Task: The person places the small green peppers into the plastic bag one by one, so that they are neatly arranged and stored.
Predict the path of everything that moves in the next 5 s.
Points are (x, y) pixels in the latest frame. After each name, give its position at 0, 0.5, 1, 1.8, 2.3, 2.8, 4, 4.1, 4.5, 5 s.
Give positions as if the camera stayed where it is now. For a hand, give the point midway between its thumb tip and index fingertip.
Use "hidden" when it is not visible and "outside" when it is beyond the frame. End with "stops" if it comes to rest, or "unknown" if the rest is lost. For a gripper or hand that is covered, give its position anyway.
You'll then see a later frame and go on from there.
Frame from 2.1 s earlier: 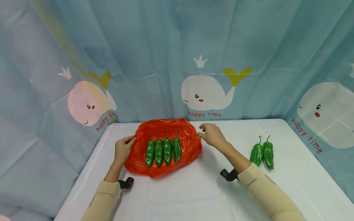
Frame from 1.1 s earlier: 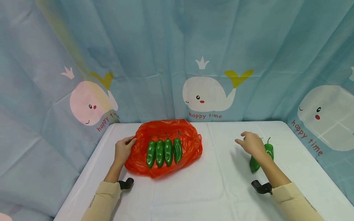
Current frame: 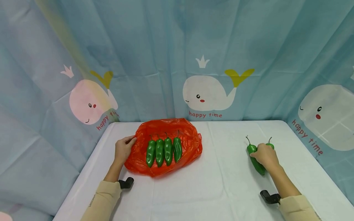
small green pepper: (256, 159) (253, 159) (246, 151) (244, 146) (242, 143) (234, 138) (193, 128) (189, 128) (180, 133) (182, 141)
right hand: (253, 157) (250, 158) (244, 147) (242, 141) (239, 139) (232, 134) (189, 122) (186, 123) (176, 129) (179, 141)

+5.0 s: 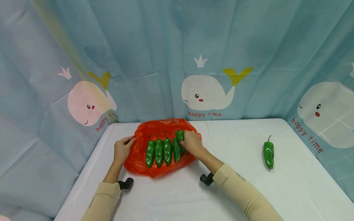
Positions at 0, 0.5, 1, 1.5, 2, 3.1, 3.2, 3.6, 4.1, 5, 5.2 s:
small green pepper: (269, 155) (269, 155) (269, 155) (269, 155) (269, 155) (269, 155) (269, 155) (269, 155) (268, 155) (261, 150) (255, 145)
right hand: (179, 141) (176, 146) (180, 139) (199, 130) (218, 131) (257, 138) (259, 139) (266, 144) (273, 150) (263, 149) (256, 143)

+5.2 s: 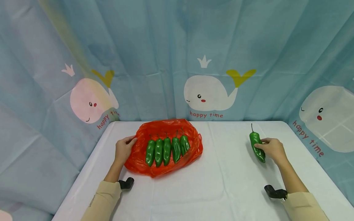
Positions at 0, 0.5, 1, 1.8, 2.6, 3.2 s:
small green pepper: (257, 147) (239, 136) (222, 129) (203, 123) (185, 133) (191, 142)
right hand: (257, 145) (239, 133) (221, 126) (200, 120) (182, 129) (190, 141)

